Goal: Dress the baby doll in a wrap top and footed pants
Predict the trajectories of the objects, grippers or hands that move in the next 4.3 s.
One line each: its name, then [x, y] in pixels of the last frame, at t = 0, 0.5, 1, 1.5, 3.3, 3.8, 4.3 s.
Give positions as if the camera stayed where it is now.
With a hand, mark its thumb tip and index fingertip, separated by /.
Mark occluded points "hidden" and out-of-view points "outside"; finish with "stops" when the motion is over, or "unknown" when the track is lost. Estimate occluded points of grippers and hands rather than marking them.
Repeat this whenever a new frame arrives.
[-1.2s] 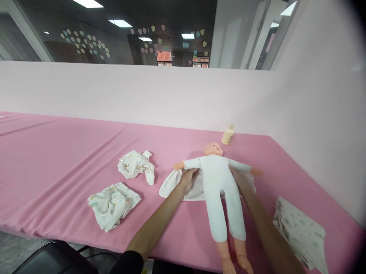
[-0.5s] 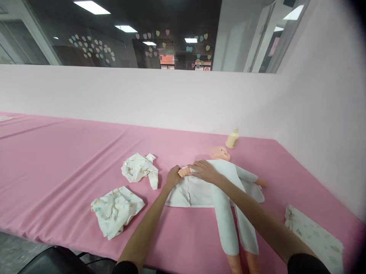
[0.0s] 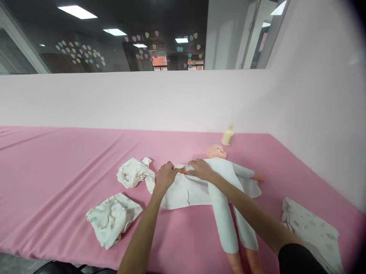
white patterned baby wrap top: [199, 190] [201, 187] [201, 185] [200, 182] [233, 185] stops
baby doll with white cloth body: [225, 189] [225, 188] [223, 189] [225, 188] [215, 184] stops
left hand: [176, 169]/[174, 170] [194, 179]/[191, 172] [189, 180]/[185, 174] [183, 173]/[182, 172] [244, 170]/[240, 164] [259, 180]/[256, 171] [260, 171]/[256, 164]
right hand: [187, 172]/[188, 167] [199, 162]/[195, 162] [203, 160]/[200, 158] [205, 162]/[201, 160] [266, 165]/[266, 161] unknown

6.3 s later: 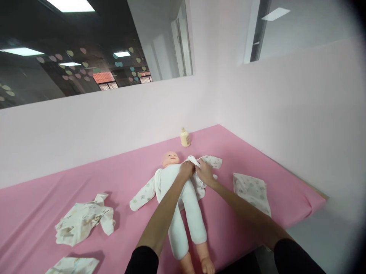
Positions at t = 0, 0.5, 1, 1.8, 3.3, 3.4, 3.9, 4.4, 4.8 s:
white patterned baby wrap top: [198, 180] [195, 177] [192, 181] [192, 183] [186, 188] stops
right hand: [198, 165]/[195, 165] [206, 184]/[209, 186] [202, 183]/[207, 187] [177, 161]/[180, 162] [179, 165]/[177, 164] stops

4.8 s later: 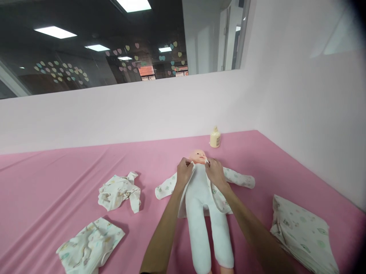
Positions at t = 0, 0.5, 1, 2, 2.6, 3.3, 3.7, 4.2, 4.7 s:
white patterned baby wrap top: [212, 191] [212, 190] [210, 190] [204, 185] [203, 186] [203, 188] [201, 189] [202, 189] [206, 188]
left hand: [191, 164]/[192, 164] [193, 166]/[197, 163] [195, 166]/[199, 164] [197, 165]/[199, 163] [194, 163]/[195, 160] [194, 163]/[196, 160] [191, 176]/[188, 179] [194, 170]/[194, 174] [200, 170]/[200, 173]
right hand: [209, 163]/[206, 167] [206, 163]/[205, 169] [202, 164]/[196, 166] [201, 169]/[195, 163] [201, 169]/[196, 162] [201, 168]/[196, 164] [204, 174]/[203, 172] [210, 176]/[206, 177] [211, 171]/[214, 174]

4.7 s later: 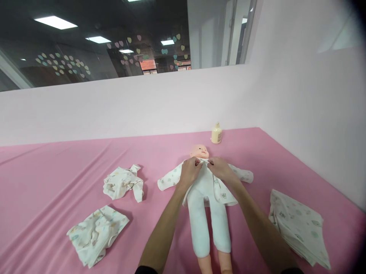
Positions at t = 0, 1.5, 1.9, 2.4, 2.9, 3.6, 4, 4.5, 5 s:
right hand: [211, 165]/[214, 168] [207, 163]/[201, 166] [207, 165]/[200, 163] [208, 165]/[200, 164] [208, 169]/[199, 161] [207, 169]/[201, 160] [206, 165]/[200, 158] [205, 164]/[200, 161] [205, 167]/[204, 165]

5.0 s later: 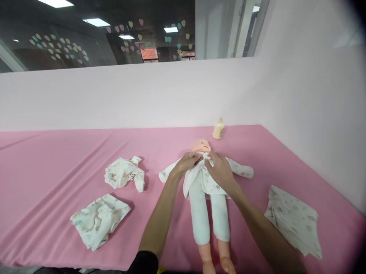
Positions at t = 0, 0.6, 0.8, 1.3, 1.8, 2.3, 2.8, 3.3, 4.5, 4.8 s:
left hand: [203, 158]/[201, 163] [189, 171]/[187, 176] [192, 169]/[192, 175] [201, 171]/[200, 179] [204, 174]/[207, 176] [205, 174]/[207, 177] [206, 174]/[208, 177] [206, 174]/[209, 180] [205, 171]/[202, 180] [204, 170]/[202, 179]
right hand: [207, 161]/[207, 159] [211, 176]/[206, 173] [211, 177]/[208, 176] [214, 175]/[213, 181] [213, 174]/[208, 173] [213, 176]/[209, 178] [212, 176]/[207, 174] [212, 183]/[208, 170] [210, 187]/[202, 174] [210, 185]/[206, 169]

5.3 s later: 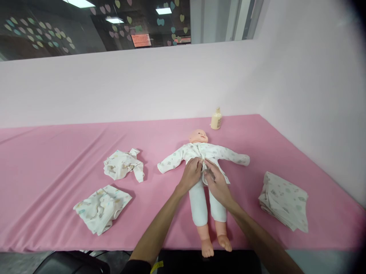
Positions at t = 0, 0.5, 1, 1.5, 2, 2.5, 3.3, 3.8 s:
left hand: [201, 160]/[201, 169] [196, 184]/[197, 180] [189, 188]/[194, 179] [193, 183]/[193, 186] [191, 175]/[189, 180] [195, 189]/[192, 180] [188, 152]/[187, 153] [185, 167]/[182, 170]
right hand: [206, 172]/[204, 159] [225, 186]/[220, 169] [225, 179]/[223, 177] [215, 187]/[212, 189] [216, 183]/[214, 184] [222, 189]/[222, 190] [227, 158]/[226, 159] [278, 192]/[291, 188]

